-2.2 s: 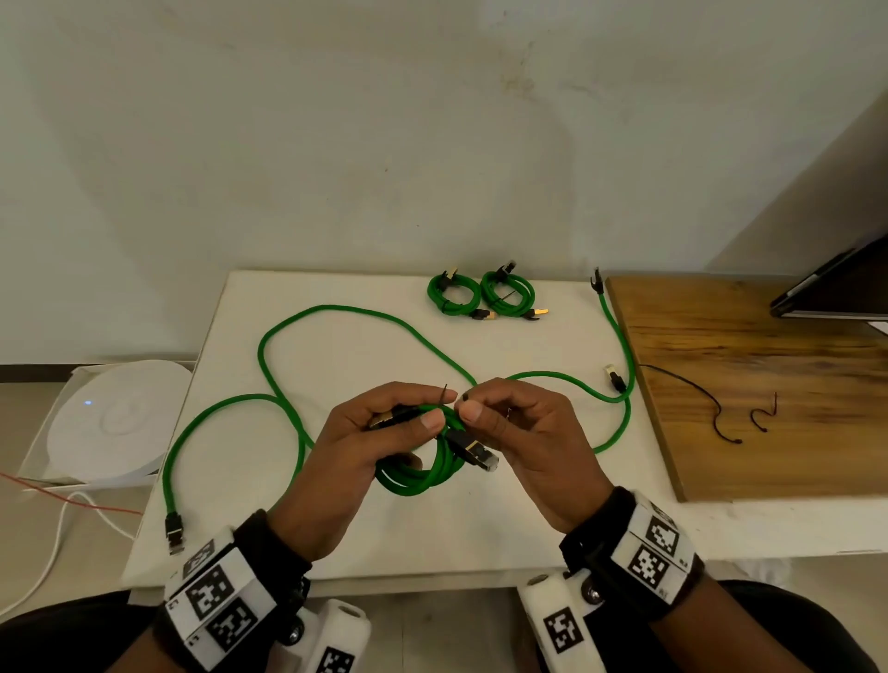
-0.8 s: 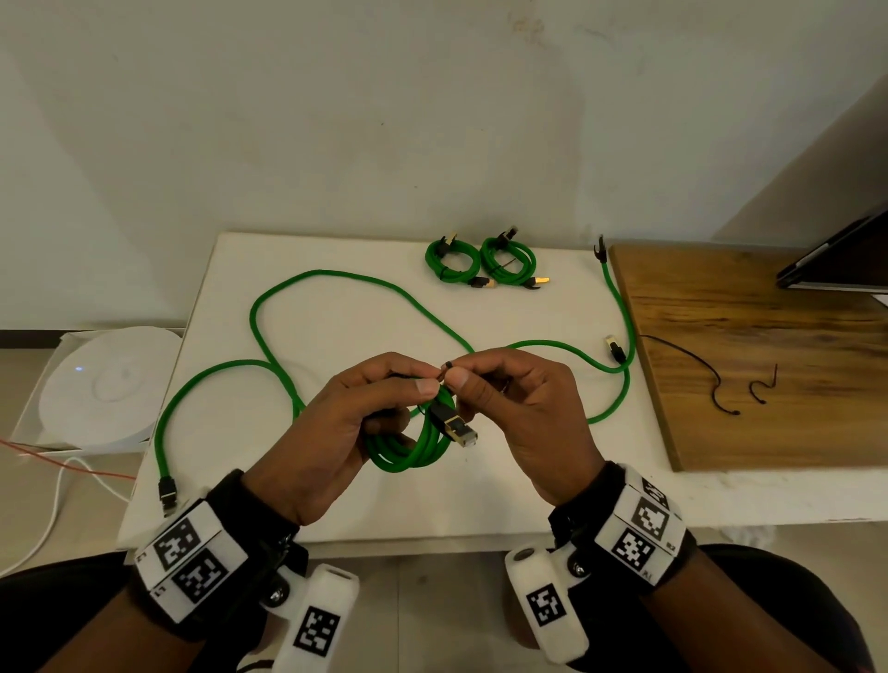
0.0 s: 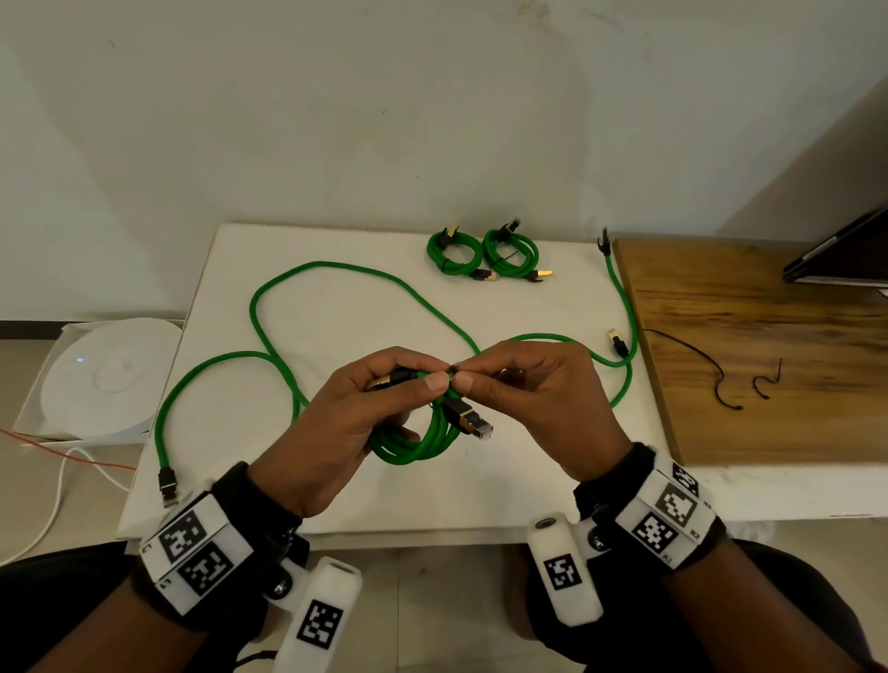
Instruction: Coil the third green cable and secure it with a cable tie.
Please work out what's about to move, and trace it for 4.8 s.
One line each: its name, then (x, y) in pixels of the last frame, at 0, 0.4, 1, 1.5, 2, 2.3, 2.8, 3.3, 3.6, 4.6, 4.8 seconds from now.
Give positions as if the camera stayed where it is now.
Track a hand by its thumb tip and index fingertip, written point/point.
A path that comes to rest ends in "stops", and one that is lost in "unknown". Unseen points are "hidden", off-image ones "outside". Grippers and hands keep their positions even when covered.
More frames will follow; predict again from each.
green ethernet cable: (415, 423) (415, 427) (421, 426) (416, 412) (413, 414) (416, 416) (412, 426) (406, 405) (396, 407) (367, 392) (362, 397)
black cable tie: (452, 373) (452, 381) (458, 383) (435, 378) (435, 385) (441, 388) (429, 393) (436, 387) (427, 386) hidden hidden
left hand: (433, 386)/(444, 378) (436, 393)/(443, 384) (428, 377)/(450, 391) (420, 364)/(426, 358) (419, 372)/(419, 366) (418, 379)/(418, 373) (419, 381)/(410, 378) (419, 378)/(418, 354) (404, 371)/(410, 356) (366, 353)/(375, 348) (365, 360)/(370, 354)
right hand: (464, 381)/(459, 369) (465, 378)/(462, 384) (476, 368)/(474, 382) (446, 378)/(442, 390) (445, 387)/(445, 391) (451, 384)/(457, 398) (437, 395)/(443, 411) (464, 352)/(456, 351) (447, 385)/(438, 363) (381, 385)/(384, 375) (383, 394)/(382, 373)

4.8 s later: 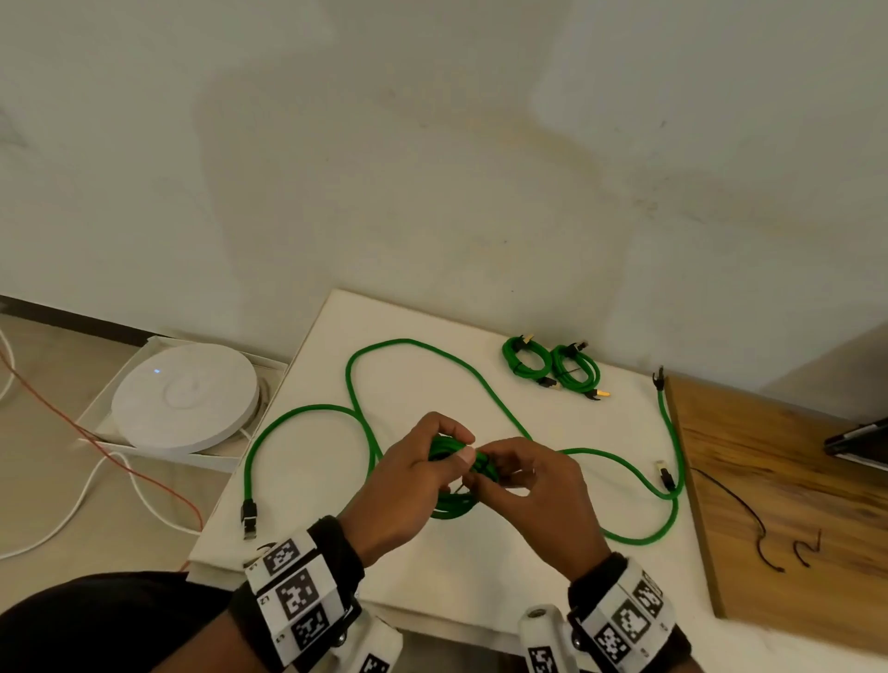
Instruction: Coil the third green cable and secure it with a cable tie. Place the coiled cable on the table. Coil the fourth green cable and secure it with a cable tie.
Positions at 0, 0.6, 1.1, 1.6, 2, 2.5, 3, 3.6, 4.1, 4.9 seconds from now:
green ethernet cable: (455, 476) (498, 377) (480, 330) stops
green ethernet cable: (573, 451) (573, 451) (573, 451) (573, 451) (573, 451) (546, 474) (633, 475) (618, 447) (586, 391) (548, 397)
green ethernet cable: (427, 347) (427, 347) (427, 347) (420, 352) (424, 414) (523, 426) stops
left hand: (466, 443)/(472, 439) (455, 499)/(437, 454) (459, 511)/(441, 475) (450, 488)/(434, 457) (448, 487)/(433, 450) (432, 447)/(450, 425) (498, 464)/(494, 419) (515, 441)/(512, 469) (437, 351)/(414, 398) (419, 348)/(423, 360)
right hand: (472, 477)/(476, 458) (491, 400)/(501, 385) (483, 360)/(481, 342) (484, 403)/(484, 395) (536, 469)/(527, 457) (615, 452)/(609, 453) (653, 415)/(639, 429) (544, 450)/(547, 466) (605, 426)/(622, 460) (560, 490)/(621, 516)

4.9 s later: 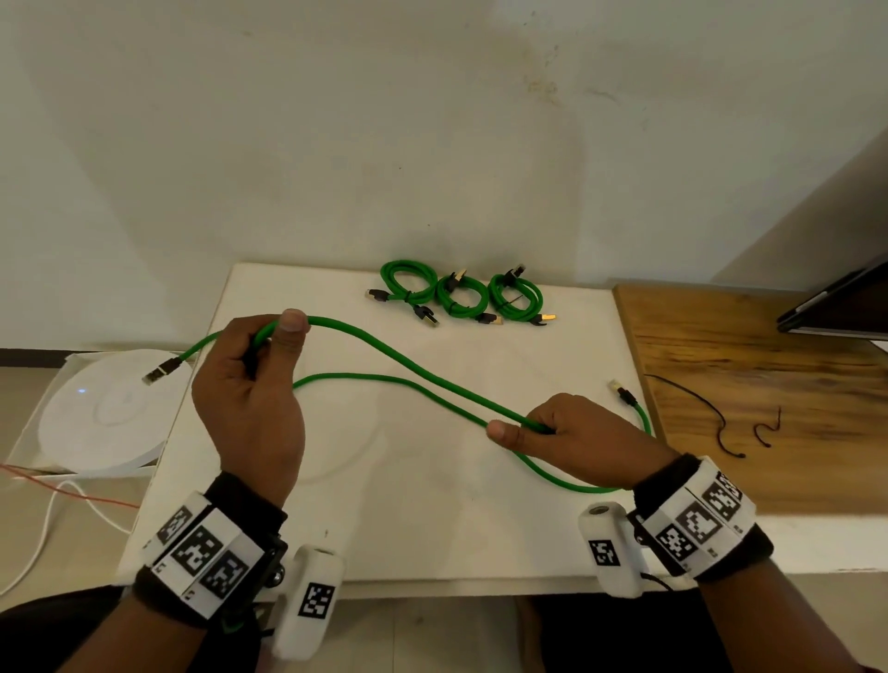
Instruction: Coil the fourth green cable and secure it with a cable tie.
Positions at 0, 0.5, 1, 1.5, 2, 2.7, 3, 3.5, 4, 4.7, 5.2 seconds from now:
green ethernet cable: (375, 343) (395, 330) (376, 342) (439, 418) (478, 492) (471, 452) (455, 431) (438, 409) (446, 407) (483, 404) (491, 428)
left hand: (289, 312)/(296, 324) (333, 320)/(339, 337) (286, 310)/(300, 321) (426, 407)/(429, 431) (469, 479)/(463, 503) (466, 453)/(459, 461) (448, 430)/(445, 434) (409, 387)/(410, 392) (387, 364)/(383, 388) (453, 429)/(442, 450) (464, 456)/(471, 439)
right hand: (489, 433)/(562, 445) (605, 357)/(643, 388) (503, 411)/(582, 433) (646, 304)/(672, 364) (602, 320)/(582, 299) (550, 332)/(530, 357) (478, 375)/(457, 406) (443, 401)/(427, 457) (464, 376)/(495, 470) (546, 342)/(567, 401) (575, 343)/(582, 387)

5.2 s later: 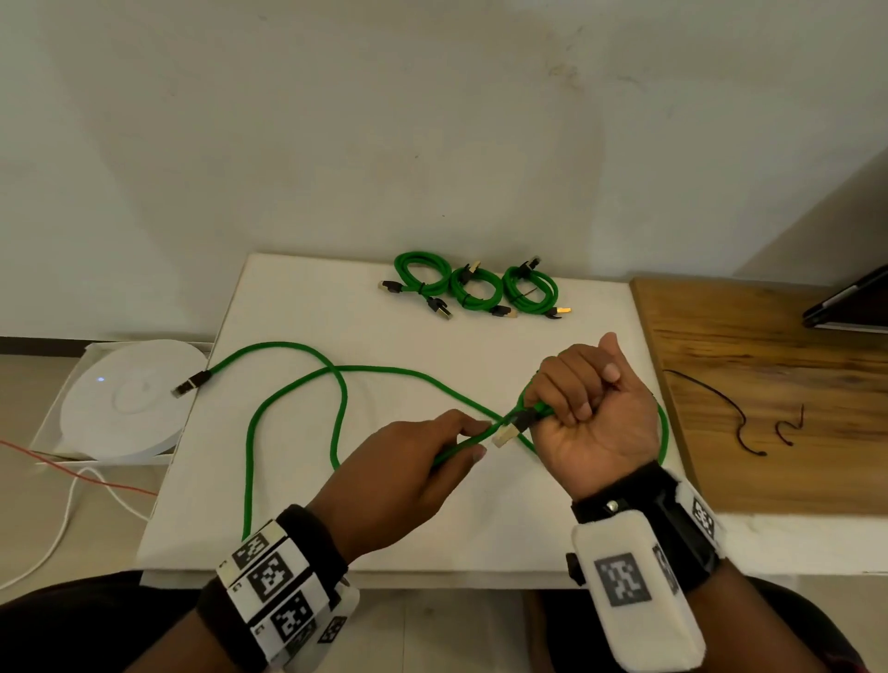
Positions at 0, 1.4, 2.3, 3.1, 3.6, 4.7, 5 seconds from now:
green ethernet cable: (506, 419) (481, 400) (452, 431) (476, 413) (466, 402) (522, 412) (497, 416)
left hand: (480, 447)/(486, 430) (480, 454)/(454, 439) (424, 383)/(427, 374) (420, 439)/(436, 435) (425, 462)/(441, 445) (487, 458)/(490, 448) (488, 448)/(476, 445)
right hand: (595, 335)/(602, 380) (453, 405)/(434, 414) (481, 361)/(446, 472) (454, 445)/(515, 461) (477, 405)/(528, 435) (573, 343)/(572, 367) (525, 328)/(509, 360)

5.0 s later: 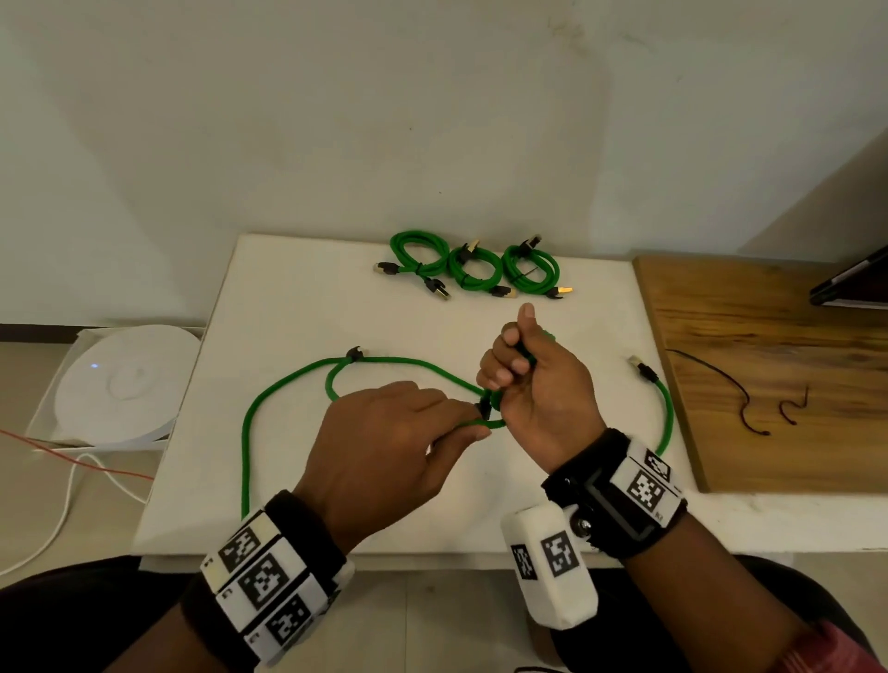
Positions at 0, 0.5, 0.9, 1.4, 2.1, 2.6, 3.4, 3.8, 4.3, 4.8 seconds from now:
green ethernet cable: (497, 400) (471, 405) (468, 416) (455, 415) (458, 394) (484, 413) (502, 373) (477, 366) (471, 368) (482, 386)
left hand: (487, 433)/(475, 430) (439, 394)/(435, 386) (430, 393)/(433, 382) (410, 366)/(422, 363) (434, 408)/(472, 418) (461, 474)/(477, 475) (482, 464)/(454, 488) (464, 433)/(437, 439) (454, 425)/(446, 409) (449, 404)/(451, 392)
right hand: (524, 309)/(508, 342) (441, 387)/(432, 414) (438, 404)/(453, 440) (472, 336)/(461, 454) (469, 361)/(514, 417) (523, 326)/(543, 376) (489, 343)/(486, 375) (451, 354)/(451, 383) (435, 365)/(448, 403) (467, 423)/(444, 393)

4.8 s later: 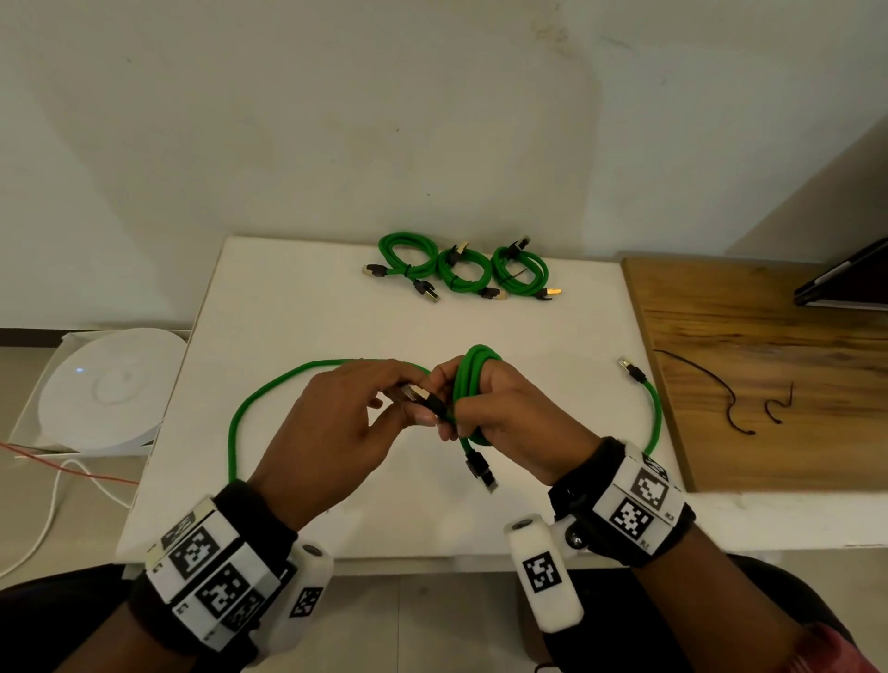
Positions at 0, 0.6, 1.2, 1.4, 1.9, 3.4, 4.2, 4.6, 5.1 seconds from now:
green ethernet cable: (469, 389) (444, 425) (425, 416) (414, 409) (393, 392) (410, 405) (407, 400) (411, 396) (416, 397)
left hand: (436, 408)/(438, 395) (435, 389)/(468, 374) (422, 405)/(448, 376) (417, 385)/(432, 362) (393, 354)/(390, 343) (401, 365)/(405, 368) (401, 369)/(407, 359) (410, 362)/(415, 352) (409, 364)/(432, 355)
right hand: (455, 426)/(431, 396) (413, 426)/(403, 408) (405, 444)/(394, 428) (413, 436)/(389, 409) (411, 390)/(414, 370) (419, 404)/(427, 376) (498, 353)/(483, 375) (762, 365)/(760, 386) (785, 407)/(804, 405)

